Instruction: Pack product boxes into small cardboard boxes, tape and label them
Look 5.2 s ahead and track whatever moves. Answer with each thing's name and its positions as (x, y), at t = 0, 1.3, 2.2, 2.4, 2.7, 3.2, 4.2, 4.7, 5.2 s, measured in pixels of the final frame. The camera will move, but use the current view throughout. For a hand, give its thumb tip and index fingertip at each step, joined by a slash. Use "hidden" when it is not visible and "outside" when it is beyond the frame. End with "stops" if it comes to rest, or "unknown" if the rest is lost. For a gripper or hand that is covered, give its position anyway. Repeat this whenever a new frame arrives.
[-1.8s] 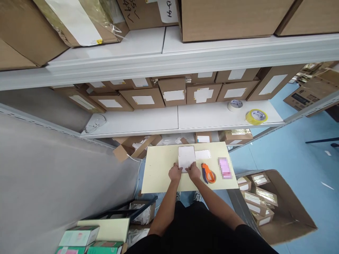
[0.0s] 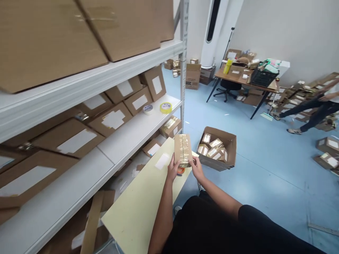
small taped cardboard box: (183, 150) (222, 141) stops
orange and blue tape dispenser: (181, 171) (181, 171) (177, 172) (178, 170) (180, 169) (175, 173) (149, 193) (143, 191) (146, 180)
left hand: (178, 159)/(174, 152) (188, 135)/(185, 131) (154, 186)/(151, 181) (163, 185)/(160, 182) (173, 193)/(168, 191) (167, 191)/(163, 188) (130, 233)/(136, 222) (130, 224)/(137, 215) (137, 192)/(143, 191)
right hand: (190, 159)/(189, 157) (197, 132)/(195, 128) (170, 170)/(168, 164) (175, 169)/(175, 166) (181, 176)/(181, 171) unknown

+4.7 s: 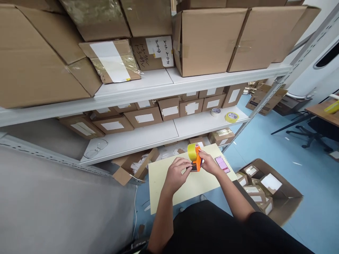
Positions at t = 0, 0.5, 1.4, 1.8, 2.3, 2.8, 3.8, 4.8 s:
orange and blue tape dispenser: (195, 159) (200, 154) (206, 139) (198, 125) (203, 124) stops
left hand: (191, 167)/(195, 166) (201, 154)/(202, 157) (210, 142)/(205, 130) (202, 145)/(194, 135) (200, 150)/(196, 142) (184, 171)/(179, 163) outside outside
right hand: (198, 161)/(198, 163) (203, 157)/(205, 158) (210, 144)/(210, 136) (207, 126)/(203, 122) (203, 130)/(200, 123) (190, 153)/(185, 149) outside outside

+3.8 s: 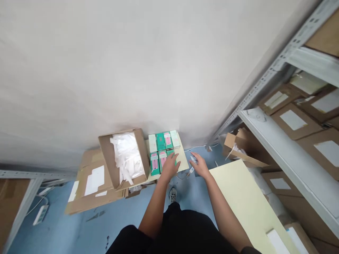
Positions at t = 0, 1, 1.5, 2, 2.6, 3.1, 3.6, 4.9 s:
green product box: (171, 156) (174, 158) (176, 161) (207, 168) (244, 209) (247, 207) (252, 193) (251, 187)
left hand: (179, 161)/(179, 154) (175, 165)/(172, 162) unknown
right hand: (190, 160)/(189, 152) (174, 164)/(174, 159) (176, 165)/(176, 160) (209, 175)/(210, 172) (247, 219)/(249, 215) (250, 220)/(250, 215) (255, 197)/(260, 194) (249, 189)/(255, 189)

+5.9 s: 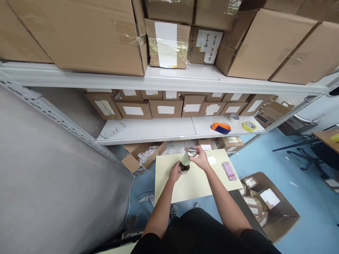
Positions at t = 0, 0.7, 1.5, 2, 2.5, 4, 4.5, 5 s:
green product box: (184, 168) (184, 168) (183, 167) (183, 167) (183, 167) (183, 167) (182, 167) (165, 161)
mint green tumbler: (188, 156) (188, 159) (191, 153) (191, 154) (189, 154) (184, 168) hidden hidden
left hand: (183, 173)/(180, 161) (193, 156)/(188, 146) (194, 147)/(182, 133) (194, 148)/(184, 135) (192, 150)/(180, 135) (182, 163)/(179, 157) (182, 168)/(178, 162) (165, 160)/(161, 157)
right hand: (190, 156)/(193, 150) (192, 157)/(192, 147) (190, 163)/(198, 144) (190, 163)/(199, 146) (188, 166)/(197, 150) (189, 163)/(190, 167) (187, 167)/(188, 167) (167, 162)/(168, 161)

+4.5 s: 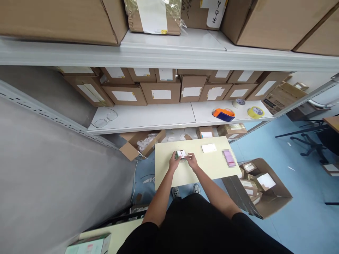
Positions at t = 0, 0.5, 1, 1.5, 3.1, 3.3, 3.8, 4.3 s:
orange and blue tape dispenser: (224, 114) (224, 114) (224, 114) (221, 113) hidden (222, 166) stops
green product box: (181, 155) (163, 149) (167, 150) stops
left hand: (181, 156)/(177, 151) (163, 149)/(159, 145) (180, 141)/(177, 132) (204, 141)/(204, 132) (193, 175)/(190, 167) (180, 191)/(176, 182) outside/(132, 253) outside
right hand: (185, 156)/(187, 155) (165, 151)/(166, 150) (200, 140)/(201, 132) (223, 117)/(224, 111) unknown

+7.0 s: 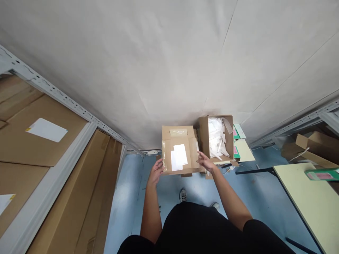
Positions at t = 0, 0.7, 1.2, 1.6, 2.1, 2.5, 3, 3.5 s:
flattened cardboard box with white labels: (180, 150) (274, 148) outside outside outside outside outside outside
left hand: (166, 166)/(164, 159) (231, 160)/(225, 149) (319, 177)/(309, 166) (335, 169)/(329, 164) outside (337, 187)/(335, 181) outside outside

